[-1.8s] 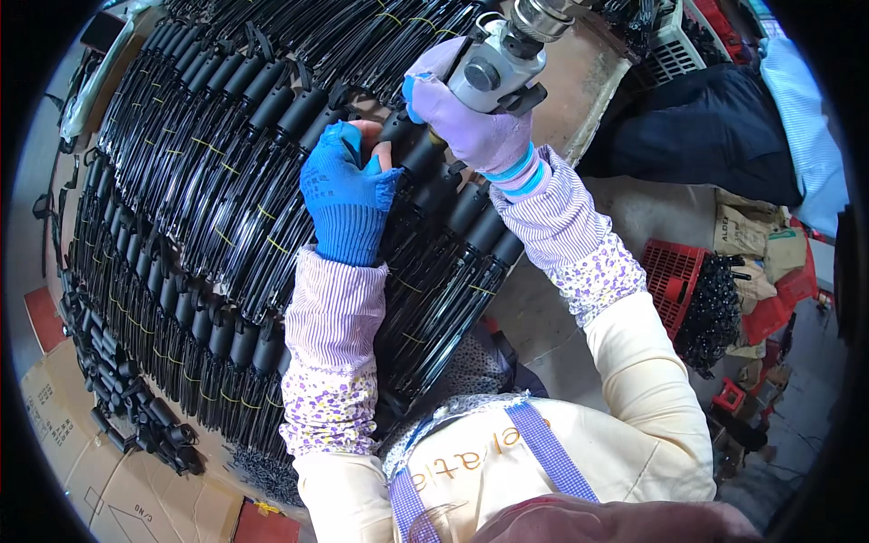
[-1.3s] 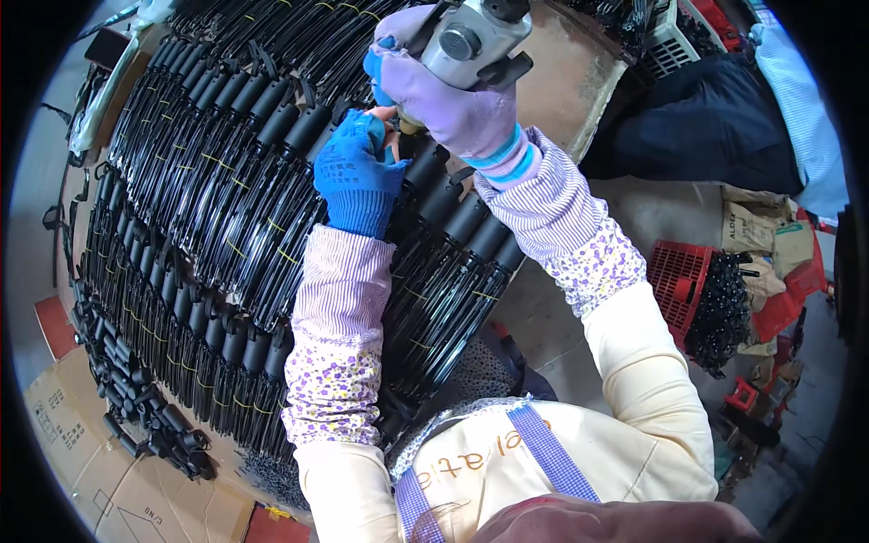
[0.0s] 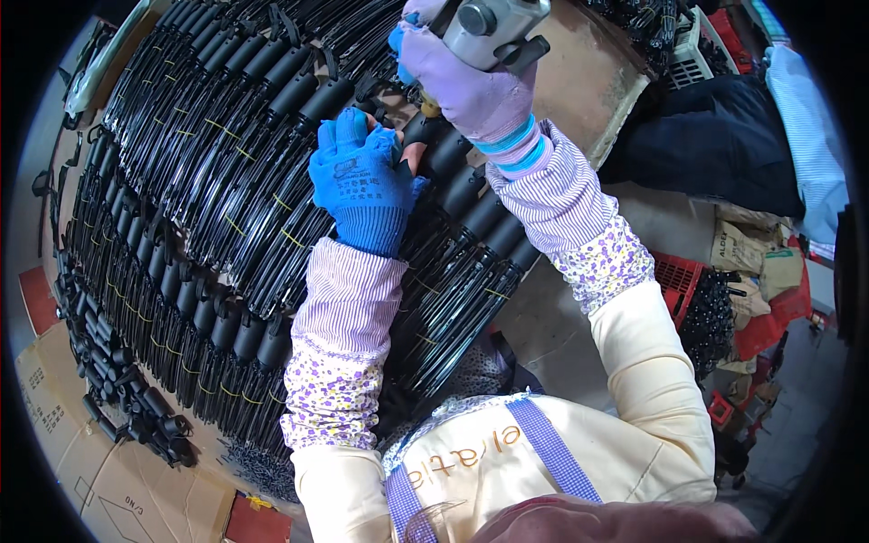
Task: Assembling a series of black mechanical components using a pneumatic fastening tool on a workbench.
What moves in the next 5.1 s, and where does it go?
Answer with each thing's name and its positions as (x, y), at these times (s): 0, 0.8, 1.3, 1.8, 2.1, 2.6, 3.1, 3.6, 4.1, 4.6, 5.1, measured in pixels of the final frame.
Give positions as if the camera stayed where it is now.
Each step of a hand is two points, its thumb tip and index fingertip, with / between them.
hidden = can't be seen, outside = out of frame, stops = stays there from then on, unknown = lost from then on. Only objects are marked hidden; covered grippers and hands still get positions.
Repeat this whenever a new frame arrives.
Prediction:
silver pneumatic screwdriver with air hose: (486, 30) (461, 42) (407, 21) (310, 100) (273, 138) (259, 151) (439, 121) (445, 111) (471, 95) (475, 85) (490, 87)
left hand: (412, 151)/(393, 140) (415, 153)/(397, 146) (398, 136)/(382, 118) (333, 133)/(320, 105) (307, 165)/(278, 146) (303, 187)/(260, 164) (227, 364)/(219, 358) (223, 351)/(221, 340) (210, 370)/(207, 368) (213, 346)/(211, 344) (207, 371)/(206, 368)
right hand: (393, 49)/(398, 19) (393, 61)/(392, 48) (357, 65)/(355, 45) (301, 155)/(299, 117) (279, 185)/(275, 152) (273, 198)/(263, 164) (418, 137)/(418, 137) (425, 130)/(426, 131) (454, 111)/(449, 110) (462, 105)/(455, 102) (473, 105)/(466, 102)

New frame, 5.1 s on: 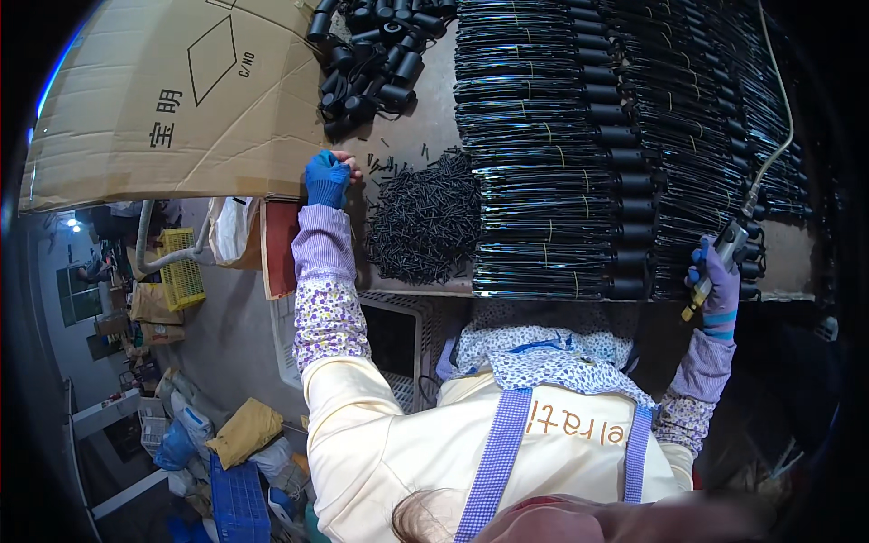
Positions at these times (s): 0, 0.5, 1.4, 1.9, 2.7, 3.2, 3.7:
left hand: (351, 161)/(352, 160) (359, 138)/(353, 140) (362, 163)/(360, 157) (368, 166)/(368, 159) (365, 173)/(368, 165) (371, 166)/(375, 156) (374, 170)/(377, 159)

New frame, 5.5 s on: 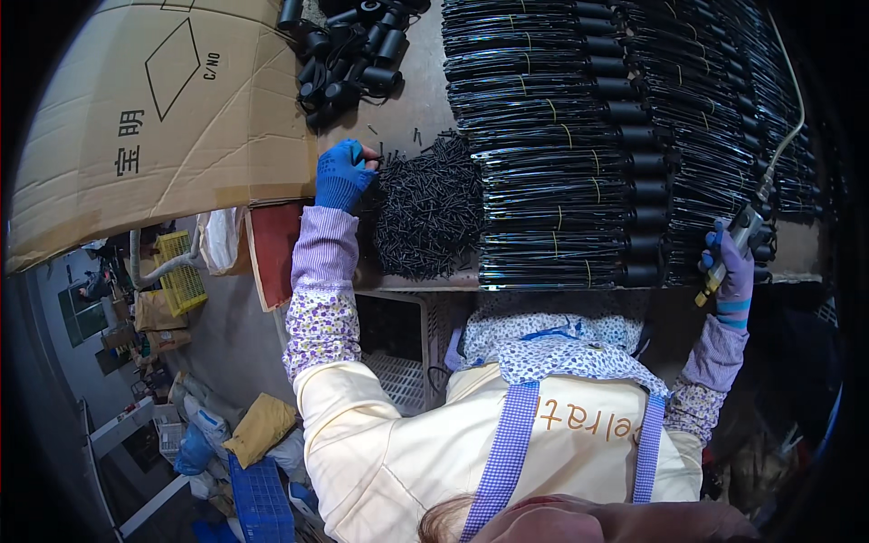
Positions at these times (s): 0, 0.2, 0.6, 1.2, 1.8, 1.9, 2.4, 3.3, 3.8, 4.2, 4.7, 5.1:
silver pneumatic screwdriver with air hose: (740, 233) (739, 234) (737, 237) (736, 241) (735, 240) (734, 238) (735, 240) (699, 233) (673, 218) (670, 212) (643, 196) (608, 193)
left hand: (372, 166)/(371, 158) (369, 164)/(367, 158) (359, 168)/(354, 165) (348, 175)/(346, 164) (334, 182)/(331, 176) (328, 177)/(325, 173) (340, 160)/(335, 161) (325, 142)/(319, 143) (324, 142)/(319, 140) (324, 142)/(321, 139) (302, 138)/(300, 136) (350, 98)/(352, 94)
right hand: (722, 233)/(718, 223) (720, 233)/(715, 223) (719, 235)/(715, 225) (718, 239)/(713, 227) (718, 240)/(713, 228) (716, 238)/(711, 226) (716, 238)/(712, 228) (675, 237)/(676, 224) (652, 223)/(653, 215) (647, 221)/(650, 212) (617, 203)/(621, 193) (574, 196)/(577, 182)

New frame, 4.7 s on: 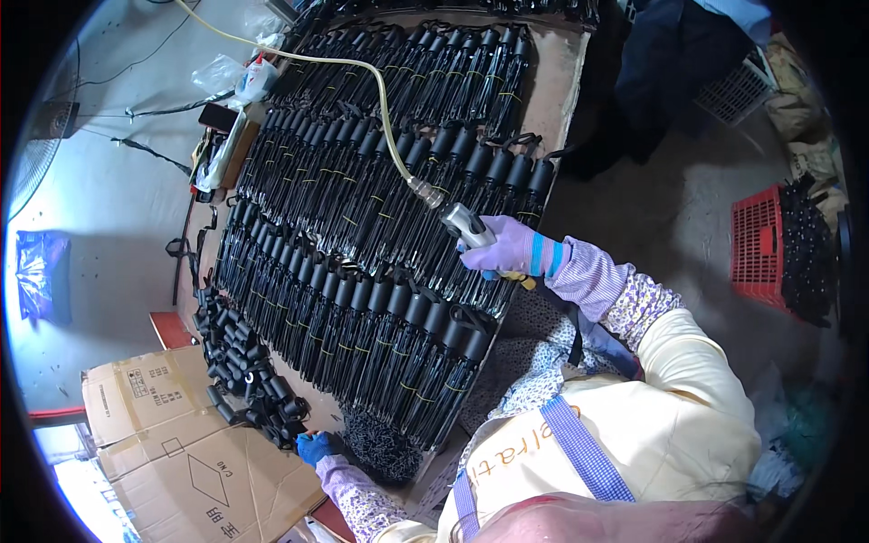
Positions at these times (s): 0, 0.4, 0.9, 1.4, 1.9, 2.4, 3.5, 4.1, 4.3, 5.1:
silver pneumatic screwdriver with air hose: (472, 231) (455, 267) (462, 217) (476, 220) (475, 214) (490, 209) (492, 186) (499, 170) (495, 158) (470, 104)
left hand: (315, 437)/(312, 437) (304, 392)/(303, 389) (410, 255)/(407, 249) (453, 290)/(446, 285) (474, 298)/(462, 289) (483, 286)/(473, 275) (489, 273)/(478, 270) (505, 267)/(490, 255) (507, 262)/(491, 252) (480, 208)/(467, 203)
right hand: (467, 261)/(465, 250) (444, 300)/(438, 288) (424, 258)/(398, 225) (430, 252)/(416, 231) (432, 259)/(414, 234) (448, 252)/(430, 232) (446, 234)/(423, 213) (459, 218)/(444, 213) (453, 214)/(450, 222) (434, 159)/(420, 147)

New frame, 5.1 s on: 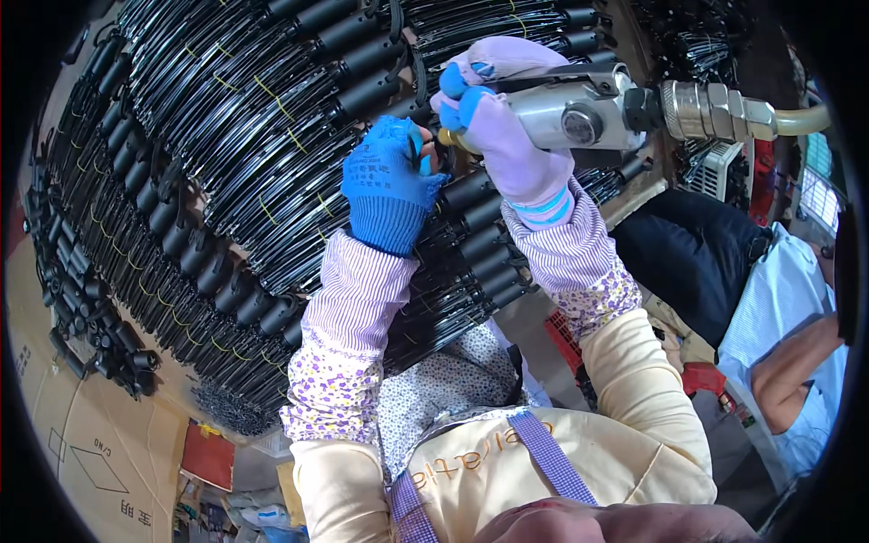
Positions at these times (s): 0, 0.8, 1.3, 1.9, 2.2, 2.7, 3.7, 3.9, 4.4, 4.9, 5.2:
silver pneumatic screwdriver with air hose: (563, 114) (543, 147) (556, 135) (595, 110) (547, 82) (542, 92) (578, 87) (585, 98) (583, 82) (556, 61) (545, 65)
left hand: (430, 155)/(422, 141) (429, 174)/(425, 158) (434, 171)/(430, 151) (417, 147)/(411, 134) (418, 138)/(418, 122) (415, 161)/(411, 146) (435, 134)/(434, 122) (438, 137)/(437, 125) (406, 120)/(398, 109) (406, 126)/(401, 116) (408, 134)/(407, 122)
right hand: (455, 106)/(456, 82) (449, 120)/(443, 108) (455, 118)/(452, 130) (471, 89)/(468, 62) (423, 66)/(420, 49) (423, 96)/(417, 74) (461, 82)/(444, 82) (463, 92)/(445, 91) (443, 67)/(436, 43) (410, 50)/(420, 65) (409, 76)/(407, 80)

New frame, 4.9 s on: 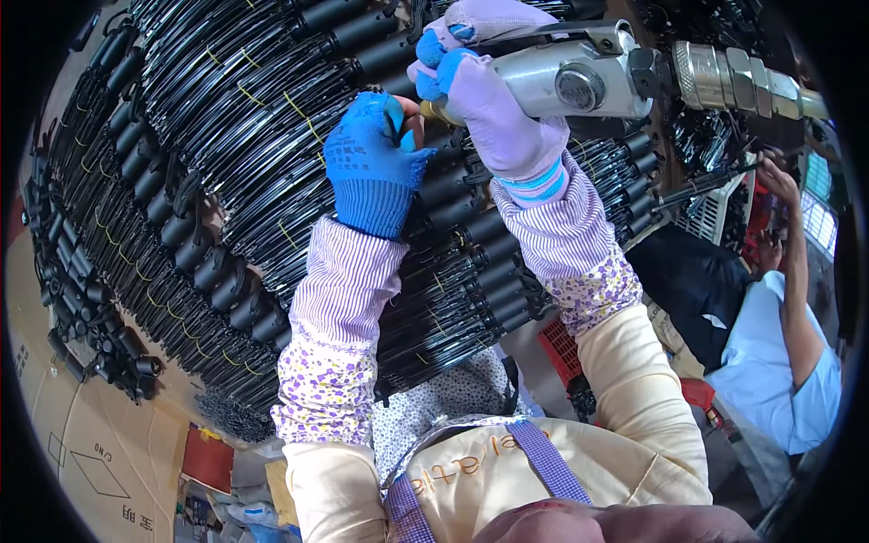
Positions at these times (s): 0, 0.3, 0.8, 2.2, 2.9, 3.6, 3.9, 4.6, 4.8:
silver pneumatic screwdriver with air hose: (559, 79) (549, 82) (536, 116) (590, 87) (559, 89) (548, 100) (547, 96) (570, 29) (553, 19)
left hand: (415, 129)/(411, 120) (417, 137)/(418, 126) (407, 156)/(405, 139) (413, 109)/(413, 94) (413, 123)/(416, 102) (400, 123)/(401, 112) (412, 113)/(407, 106) (408, 93)/(409, 71) (411, 92)/(414, 63)
right hand: (428, 60)/(436, 74) (424, 84)/(423, 87) (430, 110)/(412, 82) (476, 59)/(486, 24) (436, 65)/(444, 28) (443, 76)/(447, 43) (444, 79)/(442, 45) (449, 11)/outside (437, 7)/outside

